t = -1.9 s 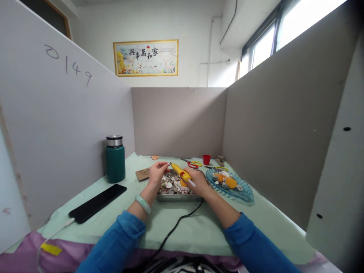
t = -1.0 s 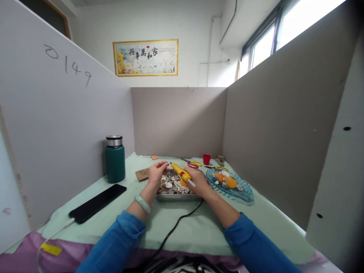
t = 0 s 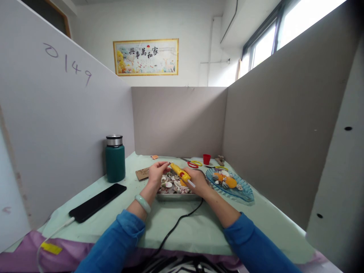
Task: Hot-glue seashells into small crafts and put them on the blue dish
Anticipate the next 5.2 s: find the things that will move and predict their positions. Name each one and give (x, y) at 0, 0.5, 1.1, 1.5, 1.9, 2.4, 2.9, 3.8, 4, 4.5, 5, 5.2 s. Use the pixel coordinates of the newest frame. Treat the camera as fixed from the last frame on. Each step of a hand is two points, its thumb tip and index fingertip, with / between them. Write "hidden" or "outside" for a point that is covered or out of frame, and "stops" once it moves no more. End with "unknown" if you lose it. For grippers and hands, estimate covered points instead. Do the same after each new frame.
yellow hot glue gun: (180, 172) (182, 171) (180, 172) (182, 171) (181, 171) (181, 172) (184, 168) (194, 160) stops
small white seashell (craft base): (169, 164) (169, 163) (168, 163) (169, 162) (168, 162) (168, 162) (171, 161) (182, 169) stops
left hand: (170, 163)/(167, 163) (170, 162)/(167, 163) (170, 162)/(167, 163) (169, 162)/(167, 162) (169, 162)/(166, 162) (169, 161)/(166, 162) (170, 162)/(168, 162) (182, 171)/(180, 170) (181, 169)/(179, 169) (173, 184)/(174, 184) (169, 185)/(172, 183) (176, 175)/(176, 174)
right hand: (184, 178)/(183, 177) (185, 177)/(185, 176) (184, 177)/(183, 176) (185, 176)/(184, 175) (184, 177)/(183, 176) (184, 177)/(183, 176) (184, 174)/(185, 174) (185, 168)/(186, 164) (186, 168)/(187, 164) (187, 169)/(188, 167) stops

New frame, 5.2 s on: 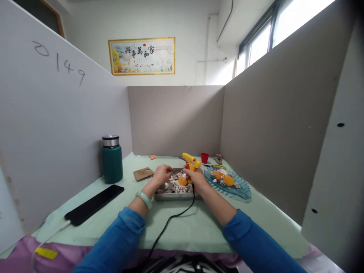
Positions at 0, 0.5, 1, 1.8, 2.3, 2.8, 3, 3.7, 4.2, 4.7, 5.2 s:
small pale seashell: (172, 171) (177, 168) stops
left hand: (174, 174)/(174, 174) (179, 169)/(176, 167) (180, 168)/(177, 170) (182, 169)/(180, 172) (180, 170)/(180, 172) (180, 171)/(180, 172) (180, 170)/(181, 171) (182, 172)/(181, 171) (178, 172)/(180, 171) (180, 172)/(181, 172) (179, 167)/(178, 171)

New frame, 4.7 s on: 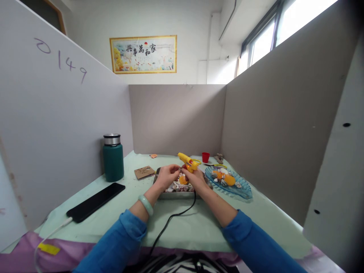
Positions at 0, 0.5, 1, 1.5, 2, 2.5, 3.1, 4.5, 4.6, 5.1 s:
yellow hot glue gun: (188, 161) (190, 160) (189, 160) (188, 161) (189, 160) (189, 160) (192, 160) (189, 167) (189, 167) (186, 179)
small white seashell (craft base): (181, 168) (181, 167) (180, 168) (180, 168) (180, 168) (180, 167) (179, 167) (176, 165) (175, 164) (178, 167)
small pale seashell: (180, 168) (180, 167) (179, 168) (179, 168) (179, 168) (179, 167) (178, 167) (175, 165) (173, 164) (177, 167)
left hand: (180, 171)/(182, 171) (180, 166)/(179, 170) (180, 167)/(176, 172) (180, 167)/(176, 173) (180, 166)/(177, 175) (180, 165)/(179, 173) (179, 165)/(176, 172) (177, 166)/(176, 169) (175, 165)/(174, 167) (178, 168)/(177, 167)

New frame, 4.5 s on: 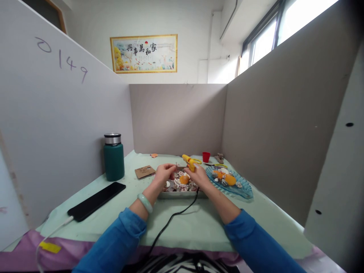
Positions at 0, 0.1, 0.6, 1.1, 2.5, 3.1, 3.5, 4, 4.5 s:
yellow hot glue gun: (190, 166) (190, 167) (186, 178) stops

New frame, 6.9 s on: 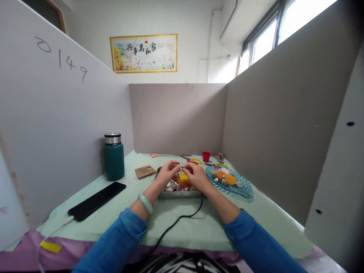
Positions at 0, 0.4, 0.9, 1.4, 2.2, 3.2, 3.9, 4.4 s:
yellow hot glue gun: (184, 178) (184, 178) (184, 178) (184, 178) (191, 161) (192, 159) (192, 160) hidden
left hand: (181, 166)/(179, 165) (184, 172)/(183, 169) (183, 171)/(181, 164) (173, 170)/(174, 170) (175, 185)/(177, 185) (174, 165)/(173, 165) (171, 178)/(176, 176) (172, 184)/(175, 185)
right hand: (184, 169)/(184, 172) (185, 168)/(185, 172) (188, 165)/(188, 169) (217, 171)/(218, 170) (191, 166)/(191, 160) (187, 165)/(188, 169) (186, 166)/(188, 171) unknown

